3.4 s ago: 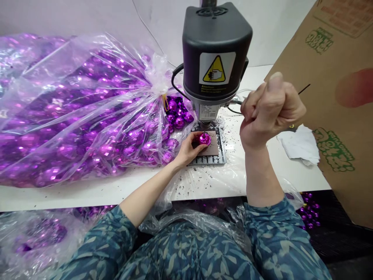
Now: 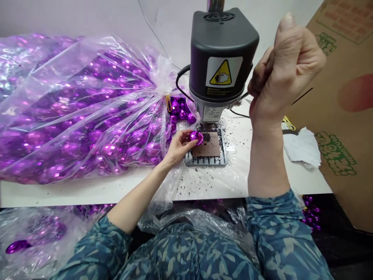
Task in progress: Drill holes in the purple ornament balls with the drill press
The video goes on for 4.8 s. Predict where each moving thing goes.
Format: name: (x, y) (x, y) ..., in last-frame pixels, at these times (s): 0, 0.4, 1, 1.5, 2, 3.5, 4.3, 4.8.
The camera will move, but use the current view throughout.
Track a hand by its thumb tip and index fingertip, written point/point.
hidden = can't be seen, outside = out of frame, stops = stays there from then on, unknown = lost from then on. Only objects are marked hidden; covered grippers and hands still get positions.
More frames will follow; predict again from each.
purple ornament ball: (196, 138) (203, 139) (207, 141) (206, 141) (207, 141) (193, 168) (201, 213) hidden
drill press lever with red knob: (246, 95) (246, 96) (244, 103) (241, 110) (241, 109) (245, 95) (247, 94) (248, 92)
left hand: (198, 140)/(193, 132) (204, 145)/(200, 133) (211, 148)/(204, 135) (211, 148)/(205, 135) (211, 148)/(204, 135) (197, 177)/(184, 172) (202, 228)/(212, 213) (188, 133)/(194, 129)
right hand: (291, 17)/(276, 68) (293, 23)/(278, 69) (296, 56)/(266, 107) (262, 118)/(257, 137) (262, 114)/(261, 138) (284, 19)/(278, 67) (310, 9)/(273, 72) (303, 5)/(270, 77)

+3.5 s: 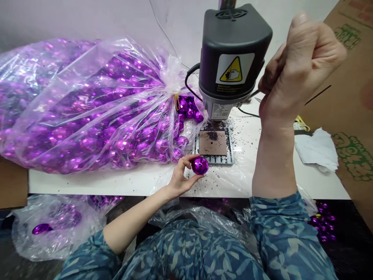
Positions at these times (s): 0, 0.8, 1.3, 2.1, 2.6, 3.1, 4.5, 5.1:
purple ornament ball: (200, 166) (206, 210) hidden hidden hidden hidden hidden hidden
purple ornament ball: hidden hidden hidden (198, 111) (200, 132) (211, 137) (216, 138) (215, 138)
drill press lever with red knob: (256, 93) (258, 91) (259, 90) (260, 91) (259, 92) (264, 93) (253, 103) (252, 105)
left hand: (203, 175)/(190, 169) (207, 225)/(218, 211) (195, 131)/(202, 128) (200, 115)/(201, 108) (202, 135)/(198, 126) (210, 143)/(206, 132) (217, 147)/(211, 133) (218, 147)/(212, 133)
right hand: (300, 13)/(292, 63) (329, 2)/(286, 68) outside/(283, 74) outside/(278, 75) outside/(282, 72) unknown

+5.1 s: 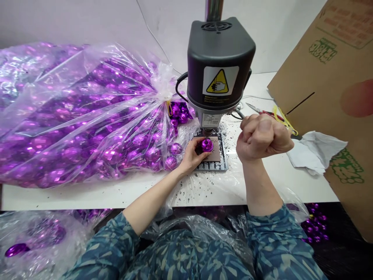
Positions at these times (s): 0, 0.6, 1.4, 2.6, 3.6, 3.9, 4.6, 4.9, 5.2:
purple ornament ball: (207, 145) (207, 145) (197, 218) hidden hidden hidden hidden hidden hidden
purple ornament ball: (175, 149) (175, 149) hidden (191, 147) outside outside hidden hidden hidden
drill press lever with red knob: (240, 114) (240, 115) (242, 107) (245, 110) (242, 98) (244, 101) (249, 109) stops
left hand: (211, 152)/(204, 139) (211, 152)/(205, 139) (173, 148)/(181, 146) (186, 137)/(193, 140) outside/(261, 264) outside (183, 121)/(188, 116) (187, 123)/(190, 117) (188, 127)/(187, 118)
right hand: (260, 118)/(258, 142) (259, 119)/(258, 143) (286, 57)/(263, 105) (285, 66)/(264, 110) (229, 81)/(216, 76) unknown

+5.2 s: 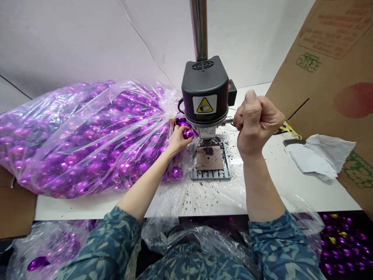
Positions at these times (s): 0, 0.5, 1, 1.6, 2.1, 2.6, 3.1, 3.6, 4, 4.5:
purple ornament ball: (188, 134) (190, 150) (201, 161) (197, 153) (205, 153) (209, 155) stops
left hand: (191, 138)/(190, 131) (196, 153)/(189, 144) (207, 170)/(200, 154) (198, 150)/(196, 145) (209, 158)/(204, 148) (214, 161)/(207, 149) stops
right hand: (249, 91)/(243, 125) (250, 91)/(246, 124) (247, 95)/(245, 126) (252, 96)/(246, 125) (255, 99)/(246, 125) (245, 99)/(247, 128) (247, 118)/(249, 140) (243, 127)/(248, 145) (242, 132)/(247, 148) (244, 101)/(251, 126)

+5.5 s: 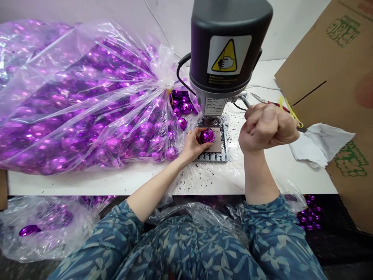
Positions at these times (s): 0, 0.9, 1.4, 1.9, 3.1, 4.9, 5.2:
purple ornament ball: (208, 136) (209, 136) (208, 137) (208, 137) (208, 135) (208, 136) (202, 144)
drill press lever with red knob: (245, 101) (245, 103) (248, 93) (244, 102) (246, 98) (251, 87) (254, 80)
left hand: (212, 144)/(205, 131) (212, 144)/(206, 130) (212, 144)/(206, 130) (212, 144)/(207, 131) (212, 144)/(206, 130) (213, 143)/(205, 131) (210, 151)/(203, 138)
right hand: (267, 110)/(261, 132) (261, 119)/(262, 135) (331, 23)/(279, 89) (268, 108)/(265, 132) (279, 79)/(268, 116) outside/(286, 55) outside/(290, 33)

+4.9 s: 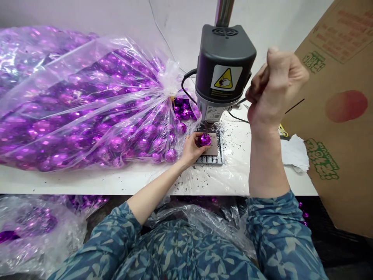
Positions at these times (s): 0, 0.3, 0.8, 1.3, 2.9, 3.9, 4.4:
purple ornament ball: (205, 140) (201, 147) (198, 157) (188, 156) (183, 160) (185, 162) (186, 162)
drill press lever with red knob: (243, 100) (245, 95) (243, 94) (256, 75) hidden (252, 88) (252, 88)
red-handled scissors: (255, 116) (255, 116) (255, 116) (255, 116) hidden (261, 129) (261, 129)
left hand: (210, 147)/(203, 135) (207, 153)/(201, 141) (202, 163)/(199, 150) (194, 163)/(189, 151) (189, 166)/(185, 154) stops
right hand: (271, 33)/(268, 79) (263, 40)/(269, 66) (269, 40)/(268, 62) (295, 22)/(263, 60) unknown

